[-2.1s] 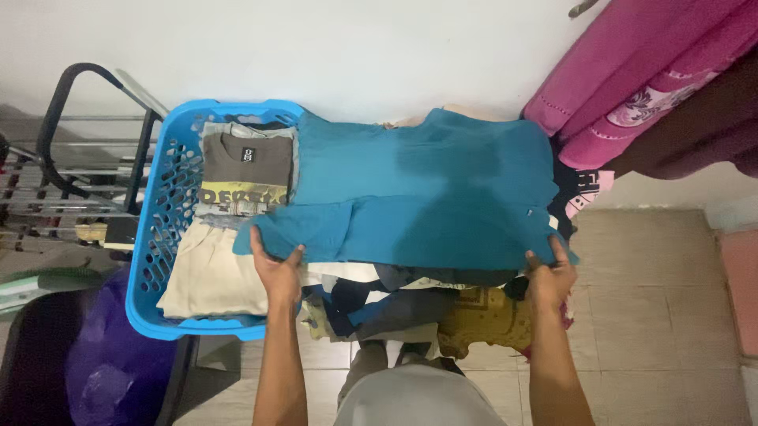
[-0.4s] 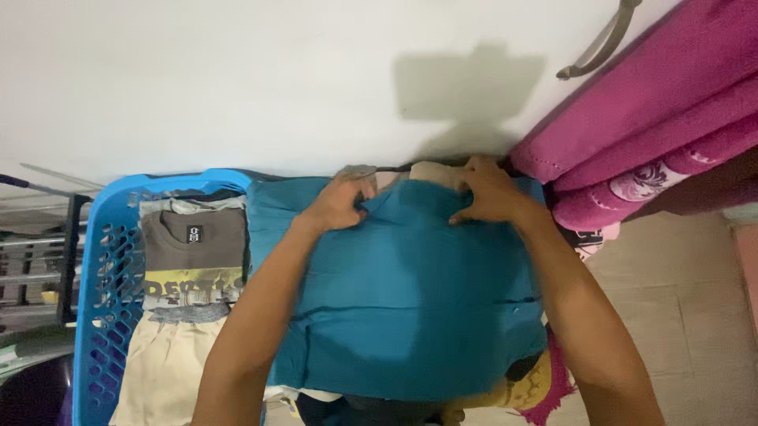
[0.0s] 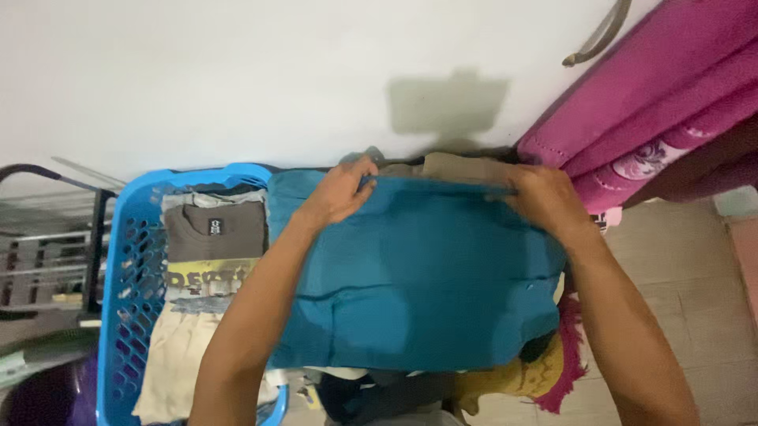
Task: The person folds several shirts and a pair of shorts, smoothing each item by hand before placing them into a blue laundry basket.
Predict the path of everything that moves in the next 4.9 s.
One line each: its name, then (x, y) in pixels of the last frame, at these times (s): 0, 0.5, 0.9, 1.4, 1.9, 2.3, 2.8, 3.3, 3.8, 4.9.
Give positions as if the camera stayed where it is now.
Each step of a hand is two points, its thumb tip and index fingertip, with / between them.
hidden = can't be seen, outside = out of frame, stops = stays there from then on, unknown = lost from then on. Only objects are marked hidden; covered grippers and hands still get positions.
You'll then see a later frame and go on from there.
teal Nevada T-shirt: (415, 270) (415, 289) (417, 293) (410, 295) (400, 290) (371, 298) (374, 293) (378, 290) (373, 294) (394, 287)
left hand: (375, 187)/(370, 177) (303, 250)/(313, 233) (267, 281)/(263, 263) (227, 300)/(231, 296) (243, 335)/(255, 313) (232, 340)/(232, 325) (264, 292)/(246, 265) (273, 293)/(266, 266) (263, 302)/(253, 263) (276, 273)/(274, 259)
right hand: (500, 198)/(506, 183) (578, 241)/(578, 234) (602, 267)/(608, 266) (607, 267)/(611, 275) (547, 307)/(557, 258) (300, 348)/(282, 299) (314, 273)/(316, 266) (313, 281)/(308, 258) (318, 293)/(311, 254) (302, 315)/(289, 265)

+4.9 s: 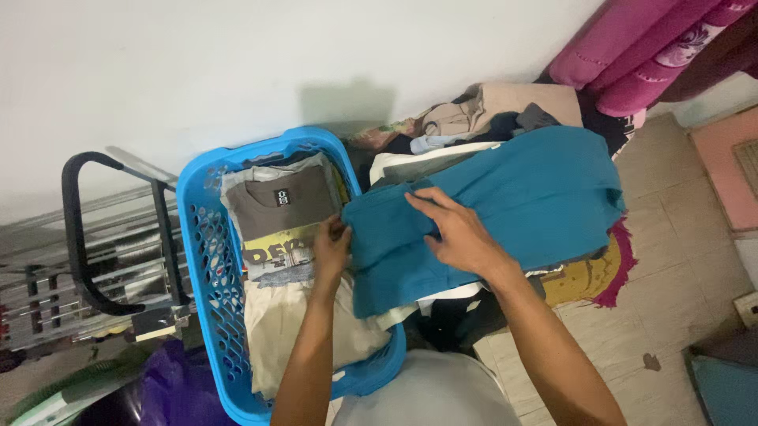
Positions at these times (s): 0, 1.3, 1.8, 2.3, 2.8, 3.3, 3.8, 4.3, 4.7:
teal Nevada T-shirt: (491, 213) (509, 214) (566, 208) (554, 207) (538, 208) (554, 203) (543, 205) (537, 209) (511, 207)
left hand: (346, 230)/(340, 217) (434, 244)/(415, 208) (594, 229)/(601, 187) (631, 219)/(643, 192) (626, 218)/(639, 189) (627, 218)/(638, 177) (522, 189)/(522, 171) (507, 188)/(532, 164) (473, 183)/(512, 158)
right hand: (426, 243)/(407, 196) (440, 230)/(439, 200) (660, 186)/(661, 186) (633, 155)/(634, 157) (621, 158)/(614, 169) (661, 133)/(669, 127) (532, 278)/(530, 245) (594, 185)/(608, 159) (581, 170)/(585, 163)

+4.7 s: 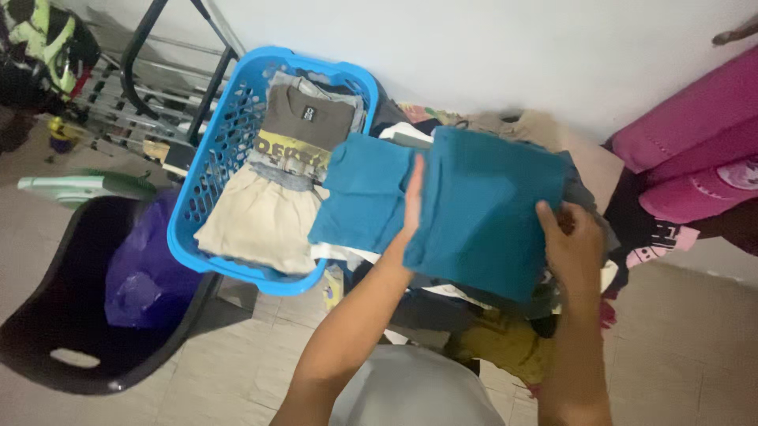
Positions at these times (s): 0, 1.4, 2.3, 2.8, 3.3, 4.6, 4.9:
teal Nevada T-shirt: (456, 207) (478, 216) (491, 216) (501, 215) (400, 211) (408, 193) (328, 145)
left hand: (421, 158)/(471, 157) (480, 225)/(490, 152) (467, 221)/(473, 163) (473, 227)/(481, 182) (381, 174)/(385, 165) (392, 203)/(377, 163) (284, 206)/(321, 210)
right hand: (542, 208)/(556, 209) (559, 234)/(564, 223) (570, 226)/(590, 206) (582, 204)/(607, 193) (391, 153)/(399, 124) (416, 180)/(444, 178) (300, 204)/(308, 189)

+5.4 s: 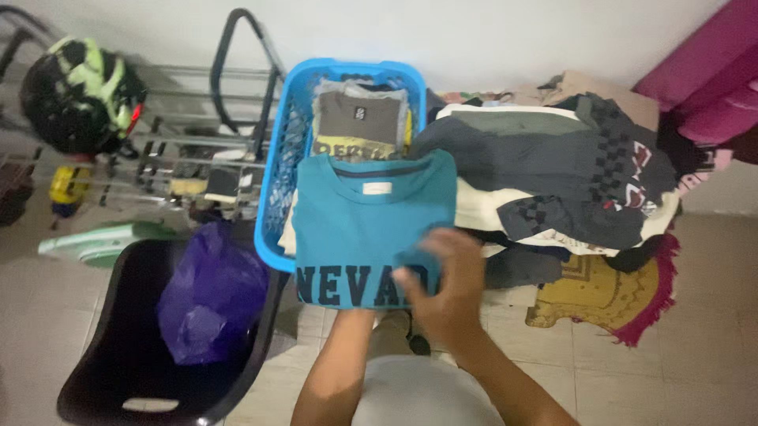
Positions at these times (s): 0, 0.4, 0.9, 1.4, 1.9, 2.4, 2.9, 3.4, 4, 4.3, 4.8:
teal Nevada T-shirt: (370, 234) (407, 271) (359, 194) (351, 125) (352, 119) (355, 113) (381, 122) stops
dark grey Fendi T-shirt: (557, 175) (557, 175) (557, 175) (557, 175) (557, 175) (557, 175) (557, 175) (572, 170) (581, 165) (596, 155) (405, 318)
left hand: (336, 223)/(368, 202) (343, 243)/(376, 238) (325, 192)/(317, 172) (326, 121)/(308, 98) (349, 132)/(351, 114) (357, 136)/(351, 114) (445, 198)/(451, 177) (600, 206)/(604, 174) (568, 220)/(571, 193) (520, 250)/(488, 205) (402, 332)/(373, 303)
right hand: (397, 276)/(426, 246) (453, 250)/(455, 244) (399, 165)/(404, 173) (377, 110)/(399, 101) (351, 131)/(363, 104) (359, 143)/(367, 117) (571, 184)/(598, 176) (641, 180)/(642, 185) (677, 146)/(674, 154) (529, 235)/(517, 232) (454, 314)/(450, 283)

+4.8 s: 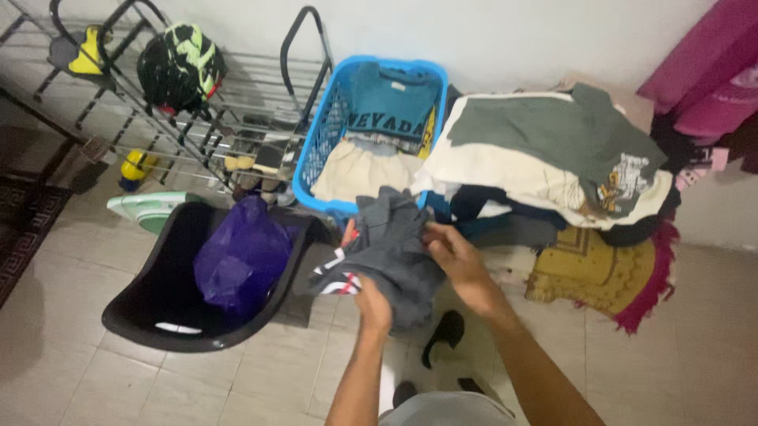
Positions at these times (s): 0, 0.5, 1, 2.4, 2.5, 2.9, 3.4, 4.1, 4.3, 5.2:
dark grey Fendi T-shirt: (388, 254) (450, 282) (552, 306) (600, 277) (600, 272) (643, 239) outside (530, 133) (536, 141) (547, 158)
left hand: (383, 261)/(360, 235) (456, 331)/(437, 290) (527, 292)/(504, 258) (481, 206)/(483, 208) (499, 192)/(500, 194) (625, 148)/(619, 148) outside (421, 71)/(424, 74) (423, 94)/(422, 98) (410, 218)/(394, 214)
right hand: (428, 240)/(429, 224) (492, 234)/(496, 240) (545, 292)/(524, 288) (745, 277)/(757, 272) (740, 267)/(744, 265) outside outside (414, 150)/(415, 139) (407, 168)/(410, 148) (629, 242)/(632, 241)

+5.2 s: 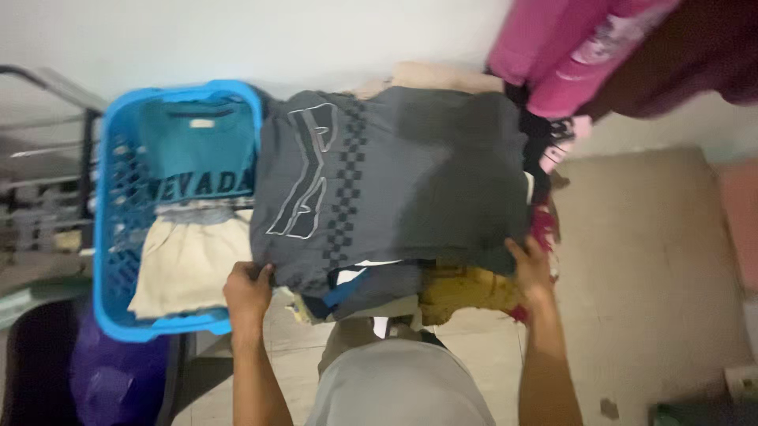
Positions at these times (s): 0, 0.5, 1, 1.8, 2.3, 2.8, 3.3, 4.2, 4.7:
dark grey Fendi T-shirt: (397, 178) (373, 153) (278, 12) (297, 163) (338, 128) (324, 30) (381, 146) (366, 85) (358, 67)
left hand: (270, 266)/(252, 265) (235, 161)/(221, 133) (75, 125)/(30, 76) (172, 286)/(191, 258) (257, 178)/(256, 185) (113, 37)/(103, 28) (255, 194)/(249, 184) (205, 115)/(191, 69) (172, 55)/(169, 47)
right hand: (507, 241)/(514, 234) (539, 125)/(525, 110) (590, 83)/(583, 34) (527, 183)/(497, 180) (462, 110)/(464, 111) outside (530, 154)/(535, 152) (576, 91)/(578, 65) (543, 41)/(540, 3)

